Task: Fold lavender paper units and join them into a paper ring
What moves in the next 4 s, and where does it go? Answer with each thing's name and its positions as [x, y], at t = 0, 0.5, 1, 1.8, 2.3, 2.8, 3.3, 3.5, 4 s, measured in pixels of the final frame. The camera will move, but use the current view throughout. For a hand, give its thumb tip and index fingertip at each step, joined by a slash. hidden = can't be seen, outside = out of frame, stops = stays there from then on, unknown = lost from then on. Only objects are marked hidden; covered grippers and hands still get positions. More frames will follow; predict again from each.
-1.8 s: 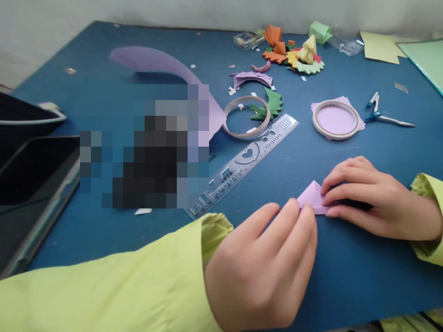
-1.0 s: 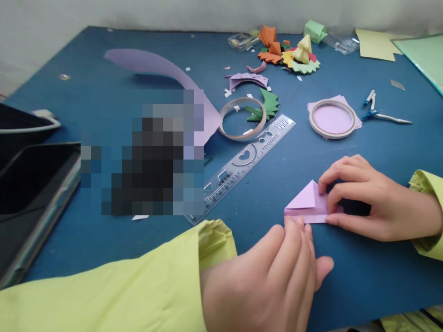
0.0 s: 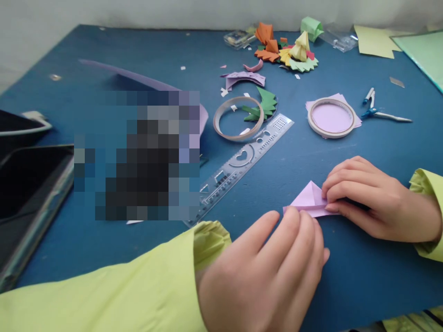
small folded lavender paper unit: [309, 202] [313, 200] [314, 196] [311, 208] [310, 211] [305, 205] [311, 199] stops
left hand: [321, 256]/[321, 238] [340, 274]/[332, 224] [318, 243]/[317, 217] [335, 275]/[325, 248] [336, 276]/[325, 249] [332, 268]/[325, 240] [349, 298]/[335, 232] [333, 272]/[327, 232] [322, 250]/[319, 223]
right hand: [331, 206]/[329, 209] [331, 199]/[332, 202] [333, 194]/[332, 196] [335, 224]/[325, 220] [339, 221]/[327, 223] [332, 220]/[305, 202] [333, 214]/[309, 200] [333, 210]/[310, 195] [334, 195]/[316, 186]

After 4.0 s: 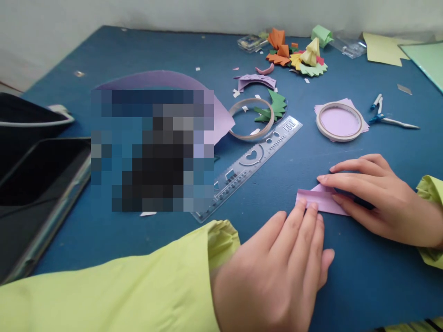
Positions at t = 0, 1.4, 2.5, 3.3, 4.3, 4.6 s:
small folded lavender paper unit: [320, 199] [320, 198] [321, 196] [325, 200] [342, 219] [338, 222]
left hand: [328, 250]/[325, 224] [328, 245]/[319, 220] [327, 245]/[332, 212] [314, 230]/[307, 214] [323, 226]/[330, 230] [342, 209]/[320, 247]
right hand: [340, 197]/[323, 187] [351, 241]/[335, 225] [349, 236]/[333, 208] [347, 230]/[340, 216] [366, 210]/[365, 199] [350, 215]/[352, 227]

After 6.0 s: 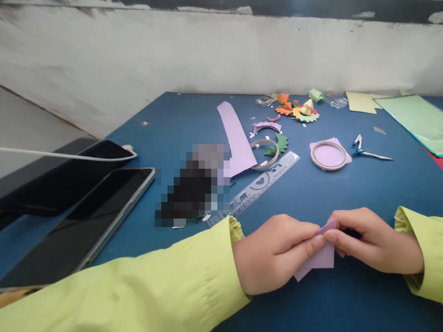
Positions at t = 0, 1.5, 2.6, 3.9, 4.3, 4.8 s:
small folded lavender paper unit: [320, 251] [315, 207] [312, 207] [312, 205] stops
left hand: [327, 240]/[309, 270] [302, 217]/[300, 212] [302, 226]/[302, 222] [300, 222]/[302, 214] [301, 222]/[300, 221] [298, 205]/[293, 217]
right hand: [325, 237]/[337, 252] [326, 205]/[333, 207] [329, 218]/[331, 219] [329, 218]/[328, 213] [328, 217]/[328, 215] [328, 201]/[331, 206]

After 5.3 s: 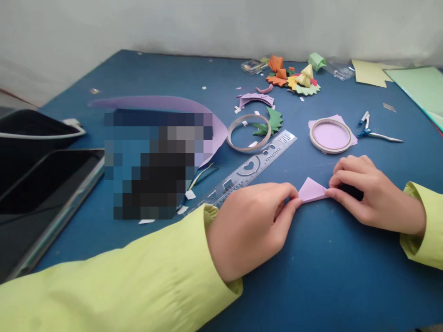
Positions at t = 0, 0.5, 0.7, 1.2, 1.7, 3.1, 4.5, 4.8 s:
small folded lavender paper unit: [311, 192] [312, 202] [312, 201] [314, 199] [312, 200] [312, 201] [338, 225] [344, 206]
left hand: [294, 197]/[297, 206] [292, 205]/[287, 221] [291, 202]/[287, 215] [293, 211]/[300, 211] [301, 237]/[309, 210] [299, 229]/[297, 218] [323, 232]/[309, 259] [330, 210]/[316, 244]
right hand: [330, 190]/[333, 196] [331, 201]/[335, 208] [330, 199]/[336, 205] [328, 197]/[341, 202] [328, 197]/[340, 203] [342, 218]/[342, 223] [335, 224]/[337, 232] [338, 209]/[340, 217]

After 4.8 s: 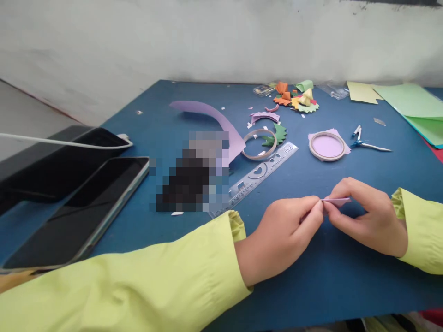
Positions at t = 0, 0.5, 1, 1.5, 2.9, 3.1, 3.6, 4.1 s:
small folded lavender paper unit: [334, 201] [317, 210] [322, 194] [325, 199] [325, 224] [325, 228] [327, 228] [325, 211]
left hand: [322, 205]/[311, 233] [326, 213]/[321, 232] [319, 203]/[325, 200] [317, 207]/[328, 202] [311, 233]/[296, 242] [311, 238]/[298, 244] [316, 237]/[300, 249] [310, 215]/[305, 239]
right hand: [329, 204]/[330, 210] [329, 229]/[317, 209] [329, 195]/[333, 196] [327, 202]/[326, 201] [322, 227]/[329, 232] [322, 232]/[330, 237] [323, 233]/[333, 240] [322, 218]/[351, 228]

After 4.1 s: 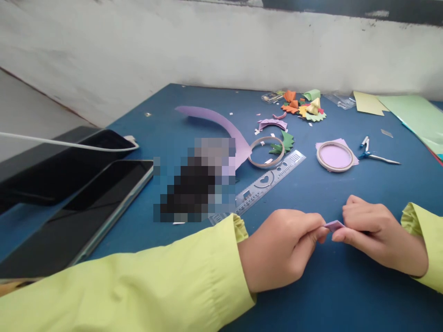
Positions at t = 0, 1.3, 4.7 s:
small folded lavender paper unit: [334, 225] [328, 156] [328, 156]
arc of joined lavender paper units: [272, 123] [272, 123] [302, 133]
arc of joined dark green paper units: [286, 142] [286, 142] [300, 124]
white tape roll: [335, 156] [328, 157] [325, 157]
left hand: [321, 230]/[315, 256] [320, 235]/[316, 249] [306, 134]/[301, 126]
right hand: [334, 234]/[363, 246] [347, 163]/[343, 156] [342, 164]/[341, 152]

